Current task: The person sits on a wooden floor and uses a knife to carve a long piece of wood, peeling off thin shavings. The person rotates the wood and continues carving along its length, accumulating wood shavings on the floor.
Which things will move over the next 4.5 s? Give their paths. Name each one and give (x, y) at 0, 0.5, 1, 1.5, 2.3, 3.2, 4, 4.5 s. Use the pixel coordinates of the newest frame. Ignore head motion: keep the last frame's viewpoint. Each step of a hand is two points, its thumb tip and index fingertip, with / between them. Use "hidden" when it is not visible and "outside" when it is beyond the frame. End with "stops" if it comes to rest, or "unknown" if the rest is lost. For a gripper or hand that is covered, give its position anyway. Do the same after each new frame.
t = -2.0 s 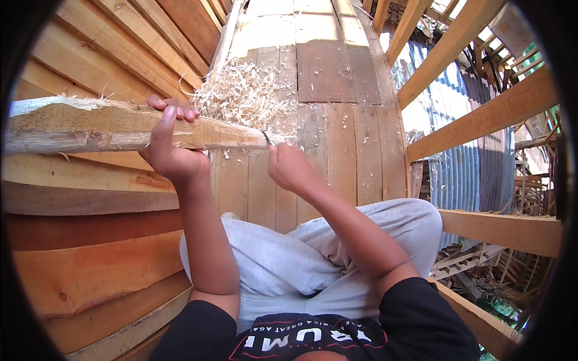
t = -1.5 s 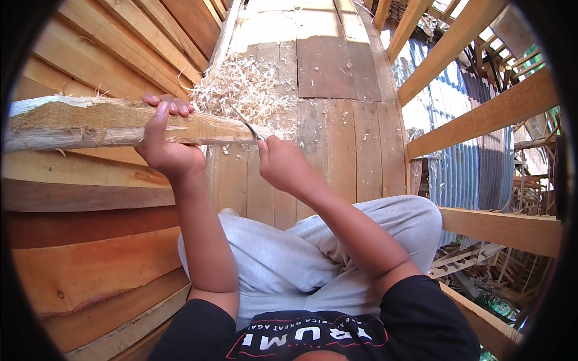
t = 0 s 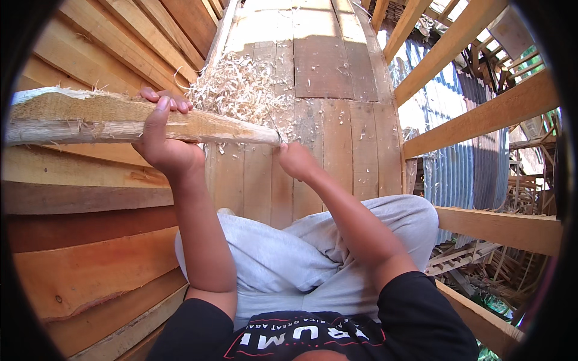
long carved piece of wood: (140, 121) (137, 128) (149, 116) (146, 121) (116, 145) (99, 162) (101, 159) (103, 157)
carving knife: (279, 135) (262, 136) (287, 138) (288, 140) (287, 137) (282, 135) (286, 173) (304, 182)
left hand: (164, 104)/(155, 98) (163, 109)/(154, 101) (177, 101)/(166, 92) (173, 105)/(162, 95) (137, 130)/(131, 114) (118, 153)/(112, 132) (123, 150)/(117, 129) (127, 147)/(119, 125)
right hand: (281, 143)/(286, 158) (267, 144)/(275, 155) (286, 145)/(292, 155) (292, 147)/(297, 162) (292, 152)/(300, 159) (296, 145)/(298, 138) (294, 168)/(300, 170) (304, 171)/(304, 162)

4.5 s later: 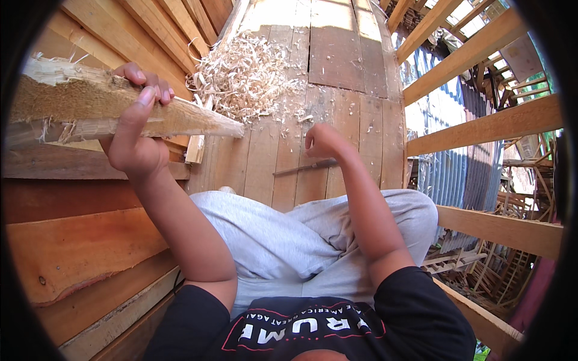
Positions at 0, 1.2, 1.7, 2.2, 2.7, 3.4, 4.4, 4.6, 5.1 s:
long carved piece of wood: (113, 107) (117, 104) (117, 106) (114, 108) (115, 103) (121, 105) (126, 102) (127, 101) (117, 108)
carving knife: (309, 167) (305, 113) (311, 139) (323, 138) (317, 151) (353, 95) (322, 107) (295, 113) (307, 111)
right hand: (310, 156)/(311, 147) (319, 118)/(321, 120) (326, 144)/(324, 137) (339, 138)/(336, 132) (336, 148)/(331, 138) (347, 116)/(353, 113) (316, 128)/(319, 114) (299, 127)/(297, 115) (309, 124)/(311, 109)

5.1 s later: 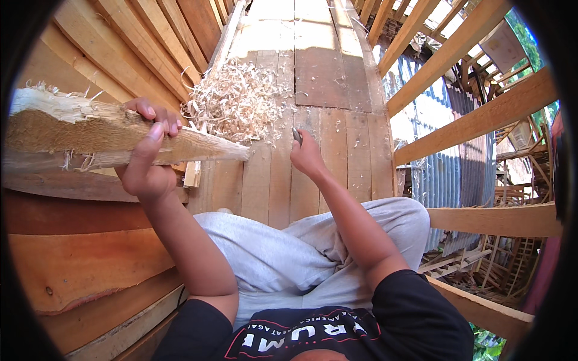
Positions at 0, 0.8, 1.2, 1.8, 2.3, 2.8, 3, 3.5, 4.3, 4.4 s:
long carved piece of wood: (125, 136) (116, 142) (116, 141) (128, 138) (160, 123) (160, 103) (150, 112) (168, 125) (157, 127) (156, 129)
carving knife: (295, 132) (323, 144) (343, 129) (307, 133) (356, 103) (332, 96) (309, 100) (293, 144) (264, 143) (261, 142)
left hand: (154, 132)/(148, 109) (143, 139)/(138, 116) (143, 137)/(139, 113) (157, 134)/(152, 108) (194, 124)/(187, 102) (200, 111)/(193, 89) (192, 117)/(191, 84) (213, 132)/(211, 82) (168, 102)/(162, 110) (169, 103)/(161, 111)
right hand: (298, 144)/(299, 130) (344, 139)/(339, 136) (361, 143)/(358, 137) (319, 154)/(326, 139) (348, 116)/(352, 106) (325, 111)/(324, 99) (314, 113)/(313, 114) (295, 148)/(295, 155) (270, 147)/(274, 161) (273, 149)/(278, 162)

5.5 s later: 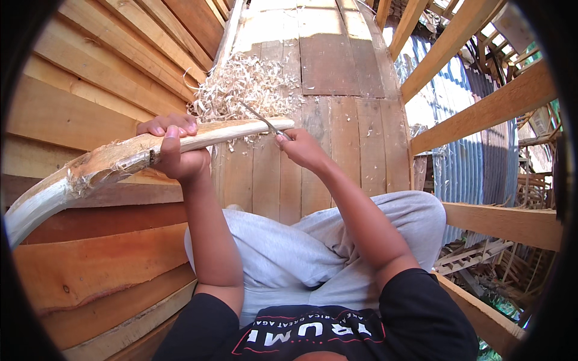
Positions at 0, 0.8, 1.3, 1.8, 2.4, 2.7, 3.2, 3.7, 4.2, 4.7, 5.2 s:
carving knife: (269, 125) (278, 120) (264, 128) (252, 124) (266, 126) (266, 125) (275, 120) (271, 125) (246, 131) (279, 123) (279, 122)
left hand: (172, 130)/(158, 129) (177, 133)/(164, 128) (176, 138)/(160, 130) (177, 142)/(160, 133) (168, 139)/(155, 131) (168, 142)/(155, 132) (174, 136)/(159, 129) (171, 138)/(156, 131) (163, 139)/(152, 132) (171, 136)/(157, 128) (168, 137)/(156, 129)
right hand: (282, 132)/(286, 148) (293, 125)/(292, 144) (277, 130)/(279, 149) (264, 133)/(272, 150) (273, 133)/(279, 145) (265, 136)/(272, 151) (282, 132)/(287, 144) (276, 135)/(283, 148) (263, 136)/(270, 148) (277, 130)/(283, 143) (285, 134)/(288, 146)

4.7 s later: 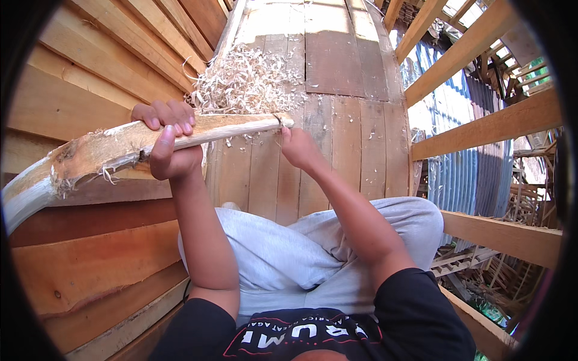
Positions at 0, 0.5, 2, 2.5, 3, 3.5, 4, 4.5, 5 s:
carving knife: (280, 121) (280, 119) (263, 116) (267, 119) (259, 123) (247, 123) (270, 114) (273, 119) (263, 122)
left hand: (168, 132)/(153, 123) (165, 133)/(152, 124) (161, 126)/(151, 121) (161, 123)/(150, 119) (160, 126)/(151, 123) (163, 123)/(150, 118) (160, 120)/(151, 117) (159, 124)/(151, 120) (163, 125)/(152, 122)
right hand: (279, 128)/(283, 141) (285, 132)/(288, 144) (267, 131)/(272, 144) (272, 128)/(276, 140) (266, 132)/(271, 143) (266, 132)/(272, 144) (277, 127)/(281, 139) (277, 129)/(281, 141) (272, 129)/(277, 143)

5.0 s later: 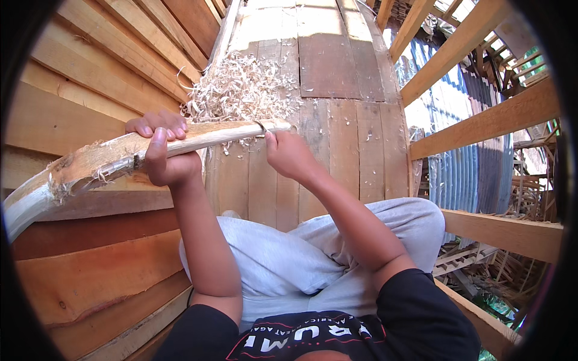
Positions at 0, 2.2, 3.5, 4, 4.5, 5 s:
carving knife: (262, 127) (283, 120) (246, 129) (268, 124) (273, 125) (251, 127)
right hand: (271, 134)/(276, 147) (288, 135)/(292, 148) (263, 132)/(269, 145) (271, 136)/(276, 148) (274, 133)/(279, 145) (265, 133)/(272, 148)

